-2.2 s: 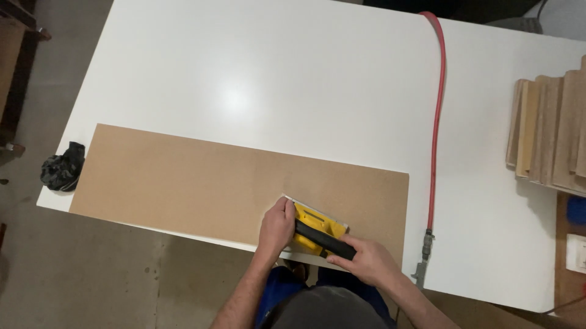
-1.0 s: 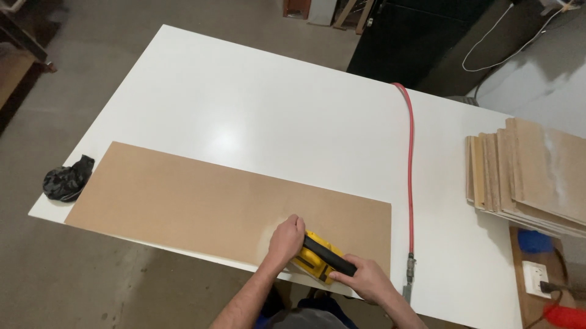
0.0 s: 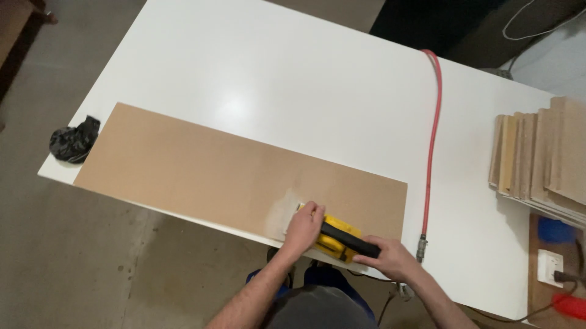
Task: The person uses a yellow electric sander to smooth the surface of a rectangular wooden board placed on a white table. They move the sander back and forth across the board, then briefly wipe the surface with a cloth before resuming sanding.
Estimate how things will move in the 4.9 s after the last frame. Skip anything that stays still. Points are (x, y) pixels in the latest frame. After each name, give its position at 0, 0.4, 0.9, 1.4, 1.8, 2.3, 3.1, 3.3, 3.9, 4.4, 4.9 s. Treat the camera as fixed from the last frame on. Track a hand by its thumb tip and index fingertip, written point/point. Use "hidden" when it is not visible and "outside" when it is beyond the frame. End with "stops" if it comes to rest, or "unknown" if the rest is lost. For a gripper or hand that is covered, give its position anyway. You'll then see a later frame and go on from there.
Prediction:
yellow electric sander: (334, 236) (322, 237) (316, 220) (331, 246) (326, 247) (326, 251) (323, 222) (322, 231) (318, 235) (302, 228) (325, 227)
left hand: (322, 206)/(320, 216) (307, 206)/(307, 218) (304, 185)/(303, 193) (320, 220)/(319, 229) (317, 221)/(317, 230) (319, 227)/(317, 237) (324, 191)/(322, 198) (315, 201)/(314, 207) (298, 205)/(297, 211) (291, 195)/(289, 200) (231, 197)/(217, 177)
right hand: (353, 259)/(357, 242) (339, 258)/(342, 244) (329, 238)/(335, 233) (355, 268)/(355, 254) (353, 270)/(353, 255) (355, 275)/(356, 260) (342, 246)/(351, 239) (337, 249)/(348, 240) (330, 256)/(334, 237) (304, 245)/(320, 232) (334, 249)/(349, 244)

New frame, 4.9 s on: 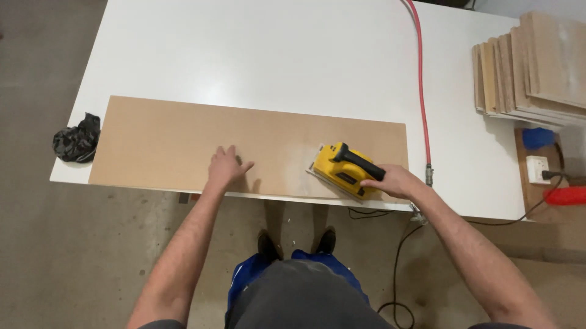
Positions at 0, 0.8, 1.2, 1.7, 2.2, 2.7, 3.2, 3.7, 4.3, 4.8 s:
yellow electric sander: (346, 169) (324, 172) (336, 193) (335, 196) (328, 193) (329, 173) (345, 183) (350, 211) (328, 216) (331, 216)
long rectangular wooden board: (252, 151) (252, 151) (252, 151) (252, 151) (252, 151) (252, 151) (252, 151) (240, 158) stops
left hand: (252, 163)/(233, 148) (242, 185)/(225, 158) (243, 186)/(225, 159) (244, 185)/(225, 158) (244, 186)/(224, 158) (244, 185)/(224, 158) (250, 210)/(251, 176) (239, 204)/(247, 189) (256, 196)/(254, 178) (257, 196)/(255, 178)
right hand: (360, 185)/(371, 180) (335, 185)/(350, 182) (350, 207)/(360, 201) (352, 211)/(361, 203) (347, 207)/(355, 197) (341, 189)/(351, 179) (370, 209)/(369, 190) (386, 246)/(378, 221) (363, 244)/(347, 222) (363, 244)/(351, 224)

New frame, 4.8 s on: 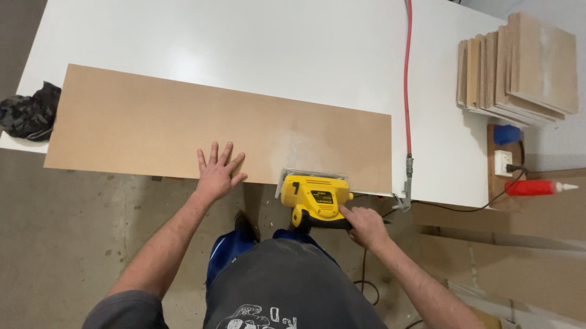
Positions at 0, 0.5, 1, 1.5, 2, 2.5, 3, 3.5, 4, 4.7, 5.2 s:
yellow electric sander: (317, 198) (459, 163) (471, 161) stops
long rectangular wooden board: (224, 134) (224, 134) (224, 134) (244, 134) (254, 138) stops
air blow gun with red hose: (406, 196) (406, 196) (406, 196) (408, 197) (422, 167) (395, 194) (382, 172) (384, 183) (389, 176) (376, 175) (343, 174)
left hand: (247, 175)/(244, 156) (247, 175)/(244, 153) (266, 164)/(238, 154) (258, 159)/(234, 145) (254, 187)/(235, 175) (234, 310)/(219, 313) (234, 310)/(219, 309) (237, 304)/(223, 310) (256, 281)/(240, 282) (245, 301)/(231, 306) (249, 295)/(233, 299)
right hand: (350, 225)/(341, 206) (464, 190)/(471, 195) (488, 173)/(492, 173) (422, 202)/(404, 193) (413, 176)/(424, 167) (393, 196)/(397, 203) (374, 174)/(380, 181) (391, 192)/(378, 189) (388, 186)/(397, 182) (377, 186)/(383, 182) (344, 184)/(350, 179)

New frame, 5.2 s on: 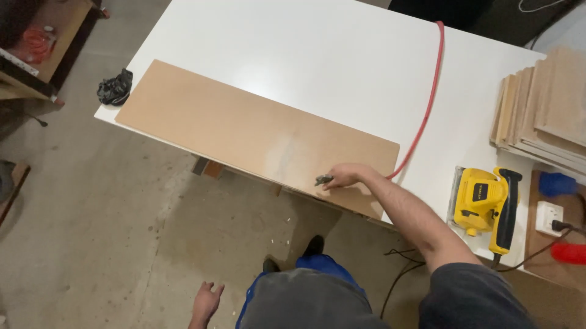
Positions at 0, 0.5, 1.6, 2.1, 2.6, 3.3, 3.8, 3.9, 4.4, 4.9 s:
air blow gun with red hose: (325, 180) (318, 180) (313, 144) (297, 157) (287, 166) (278, 153) (307, 130) (296, 164) (325, 189) (321, 181)
left hand: (223, 283)/(212, 284) (224, 286)/(212, 288) (227, 274)/(215, 276) (236, 270)/(223, 271) (242, 274)/(229, 277) (224, 254)/(212, 256) (219, 246)/(208, 246) (222, 242)/(211, 241) (271, 199)/(271, 175) (288, 177)/(273, 159)
right hand: (322, 189)/(333, 188) (317, 189)/(328, 188) (312, 147)/(316, 158) (299, 164)/(296, 165) (287, 172)/(297, 175) (278, 160)/(277, 162) (305, 134)/(311, 141) (296, 173)/(310, 173) (324, 197)/(328, 195) (323, 189)/(321, 189)

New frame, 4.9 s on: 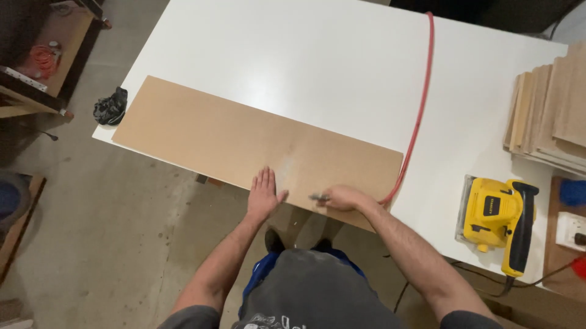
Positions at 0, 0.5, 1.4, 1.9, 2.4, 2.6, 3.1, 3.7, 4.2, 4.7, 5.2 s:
air blow gun with red hose: (320, 197) (328, 191) (334, 146) (270, 131) (216, 125) (196, 114) (149, 108) (271, 158) (304, 169) (340, 160) (258, 153)
crumpled black plastic bag: (111, 108) (111, 108) (111, 108) (111, 108) (111, 108) (111, 108) (111, 108) (110, 110) (268, 77) (486, 124) (486, 124)
left hand: (287, 191)/(272, 172) (298, 156)/(279, 137) (315, 183)/(309, 158) (229, 160)/(212, 144) (193, 152)/(175, 138) (191, 151)/(171, 138) (191, 151)/(170, 137) (119, 120)/(96, 106) (263, 86)/(258, 72) (392, 162)/(396, 154) (248, 241)/(250, 248)
right hand: (323, 207)/(321, 205) (325, 199)/(334, 201) (325, 153)/(332, 160) (264, 142)/(272, 147) (213, 133)/(221, 135) (194, 122)/(202, 126) (143, 114)/(158, 118) (273, 162)/(271, 166) (305, 176)/(306, 169) (357, 179)/(357, 179) (252, 155)/(267, 165)

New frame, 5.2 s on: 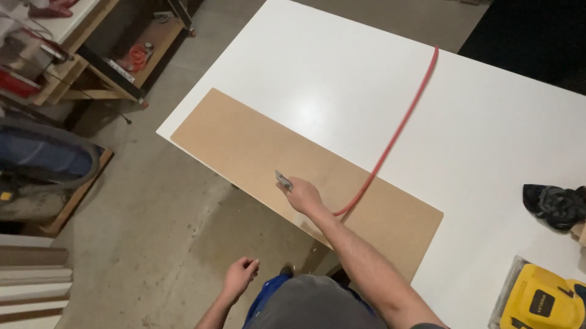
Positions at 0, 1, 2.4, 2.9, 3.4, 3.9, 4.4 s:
long rectangular wooden board: (295, 183) (295, 183) (296, 148) (321, 137) (291, 128) (275, 140) (272, 151)
air blow gun with red hose: (284, 181) (386, 248) (475, 299) (306, 232) (390, 259) (475, 310) (445, 281)
left hand: (257, 261)/(258, 268) (278, 249)/(280, 245) (312, 161)/(306, 165) (326, 133)/(322, 129) (300, 140)/(292, 133) (301, 126)/(300, 119) (323, 148)/(315, 141)
right hand: (278, 182)/(290, 194) (377, 248)/(388, 257) (462, 302)/(458, 297) (305, 239)/(311, 234) (381, 252)/(387, 240) (477, 296)/(471, 283) (434, 269)/(441, 262)

